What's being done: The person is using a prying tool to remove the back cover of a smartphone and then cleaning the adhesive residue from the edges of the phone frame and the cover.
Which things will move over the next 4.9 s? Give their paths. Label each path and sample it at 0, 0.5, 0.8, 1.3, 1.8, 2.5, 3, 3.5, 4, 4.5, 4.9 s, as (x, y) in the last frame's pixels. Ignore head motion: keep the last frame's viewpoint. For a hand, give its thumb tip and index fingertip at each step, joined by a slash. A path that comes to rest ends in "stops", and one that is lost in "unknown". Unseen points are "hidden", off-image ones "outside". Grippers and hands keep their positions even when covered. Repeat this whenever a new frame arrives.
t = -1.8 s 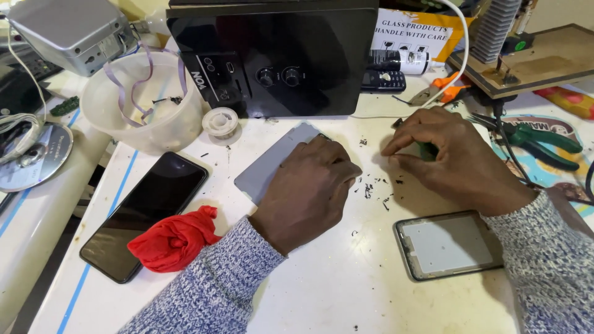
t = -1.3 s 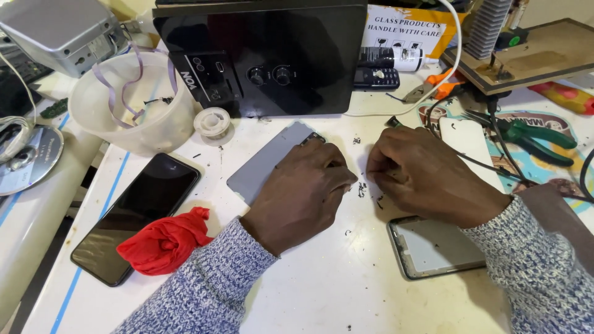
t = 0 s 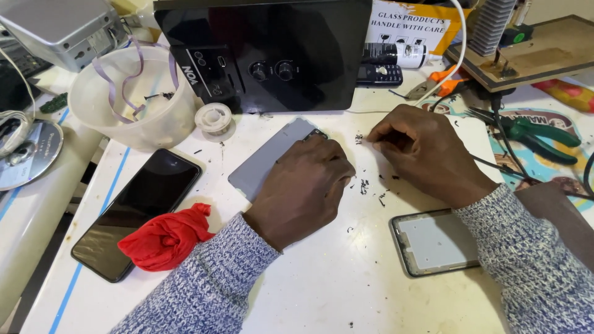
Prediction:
left hand: (345, 177)/(348, 179) (347, 172)/(346, 170) (345, 170)/(345, 170) (345, 170)/(346, 170) (344, 168)/(343, 173) (339, 156)/(348, 151) (337, 150)/(344, 146) (341, 166)/(351, 166) (347, 180)/(364, 178) (332, 181)/(348, 188) (339, 186)/(362, 185)
right hand: (376, 146)/(369, 141) (379, 147)/(364, 142) (377, 148)/(361, 140) (368, 146)/(370, 143) (374, 145)/(365, 140) (361, 146)/(361, 140) (396, 140)/(399, 137) (366, 172)/(364, 173) (410, 160)/(401, 154) (398, 163)/(376, 162) (398, 162)/(378, 164)

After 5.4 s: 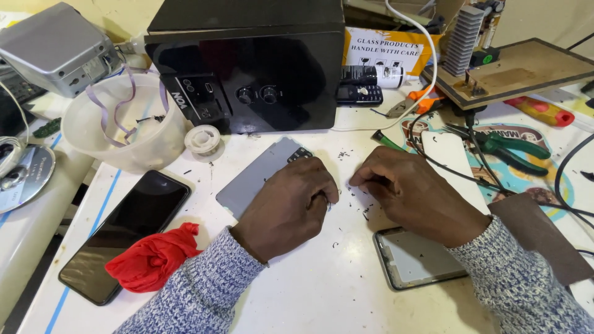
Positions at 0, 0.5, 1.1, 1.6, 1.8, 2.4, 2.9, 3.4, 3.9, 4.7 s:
left hand: (317, 199)/(334, 205) (315, 194)/(331, 200) (313, 192)/(326, 202) (312, 195)/(331, 197) (315, 194)/(333, 198) (314, 196)/(332, 200) (316, 197)/(333, 197) (333, 191)/(354, 188) (351, 220)/(368, 222) (332, 221)/(352, 206)
right hand: (364, 187)/(353, 188) (353, 193)/(355, 195) (337, 157)/(339, 151) (356, 178)/(350, 178) (357, 195)/(349, 198) (360, 156)/(361, 156) (369, 169)/(360, 168) (395, 195)/(369, 193) (418, 175)/(400, 181) (417, 298)/(397, 220)

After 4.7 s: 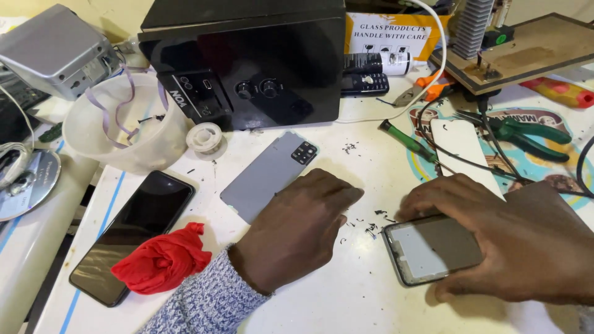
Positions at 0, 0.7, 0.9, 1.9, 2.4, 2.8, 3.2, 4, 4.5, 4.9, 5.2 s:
opened smartphone with cracked screen: (444, 247) (470, 214) (484, 197) (369, 173) (346, 163) (353, 163) (353, 170) (393, 212) (354, 165) (355, 162) (359, 163)
left hand: (337, 216)/(358, 200) (394, 263)/(413, 229) (387, 242)/(409, 208) (368, 207)/(376, 168) (346, 180)/(356, 146) (343, 170)/(363, 149) (331, 157)/(365, 159) (368, 181)/(419, 216) (357, 182)/(338, 117) (343, 170)/(344, 132) (330, 162)/(343, 135)
right hand: (428, 292)/(406, 212) (462, 248)/(450, 175) (489, 225)/(485, 146) (402, 144)/(399, 107) (394, 242)/(388, 167) (459, 228)/(397, 193) (450, 190)/(464, 176) (397, 186)/(400, 172) (385, 179)/(364, 170) (376, 184)/(363, 172) (382, 185)/(370, 172)

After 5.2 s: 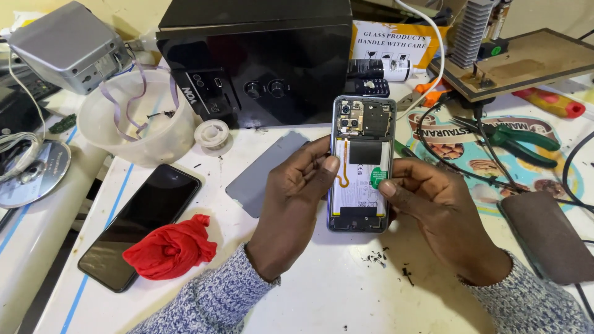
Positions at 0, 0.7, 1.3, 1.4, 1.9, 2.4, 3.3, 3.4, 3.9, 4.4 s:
opened smartphone with cracked screen: (361, 164) (362, 169) (341, 183) (339, 181) (340, 180) (338, 178) (338, 206) (342, 212) (342, 173) (352, 166)
green-handled precision screwdriver: (407, 152) (407, 152) (407, 152) (407, 152) (415, 157) (421, 137) (505, 128) (511, 127) (473, 133) (477, 146)
left hand: (336, 161)/(348, 136) (346, 171)/(351, 148) (333, 164)/(332, 158) (331, 162)/(329, 155) (335, 160)/(330, 154) (334, 157)/(330, 154) (342, 164)/(366, 160) (346, 167)/(370, 163) (350, 162)/(336, 140) (364, 178)/(389, 120)
right hand: (383, 185)/(372, 173) (381, 190)/(372, 180) (390, 176)/(377, 185) (414, 162)/(411, 157) (416, 163)/(421, 164) (421, 155)/(423, 145) (445, 158)/(444, 159) (444, 156)/(442, 153) (447, 145)/(430, 169) (408, 160)/(430, 160)

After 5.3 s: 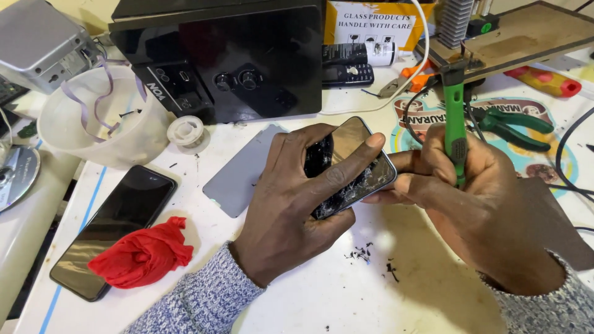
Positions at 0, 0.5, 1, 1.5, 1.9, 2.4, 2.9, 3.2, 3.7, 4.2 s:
opened smartphone with cracked screen: (329, 178) (326, 181) (332, 185) (331, 188) (359, 205) (320, 186) (299, 211) (295, 216) (316, 219) (321, 207)
green-handled precision screwdriver: (456, 144) (448, 145) (460, 141) (442, 145) (445, 136) (419, 131) (421, 128) (421, 130) (457, 140) (464, 154)
left hand: (345, 200)/(374, 142) (340, 193)/(376, 154) (347, 200)/(379, 160) (350, 200)/(381, 162) (373, 217)/(413, 184) (366, 190)/(344, 109) (325, 154)/(318, 129) (324, 159)/(309, 140) (354, 185)/(346, 158) (361, 187)/(350, 158)
right hand: (399, 180)/(448, 186) (394, 183)/(441, 182) (404, 188)/(453, 186) (401, 195)/(442, 180) (407, 178)/(444, 176) (392, 145)/(393, 182) (403, 133)/(420, 163) (392, 145)/(387, 146) (399, 158)/(408, 146) (396, 164)/(407, 158)

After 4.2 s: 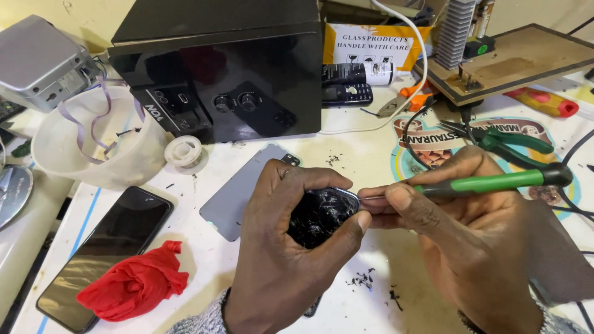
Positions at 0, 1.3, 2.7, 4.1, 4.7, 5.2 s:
opened smartphone with cracked screen: (317, 237) (317, 251) (317, 248) (304, 253) (304, 261) (311, 269)
green-handled precision screwdriver: (464, 186) (468, 216) (446, 301) (462, 225) (452, 245) (455, 214)
left hand: (358, 216)/(347, 185) (361, 232)/(350, 214) (349, 241)/(343, 205) (341, 223)/(328, 196) (359, 216)/(335, 195) (356, 242)/(331, 185)
right hand: (395, 192)/(406, 185) (389, 219)/(431, 204) (387, 239)/(377, 244) (367, 204)/(408, 213) (356, 214)/(406, 216) (362, 194)/(393, 197)

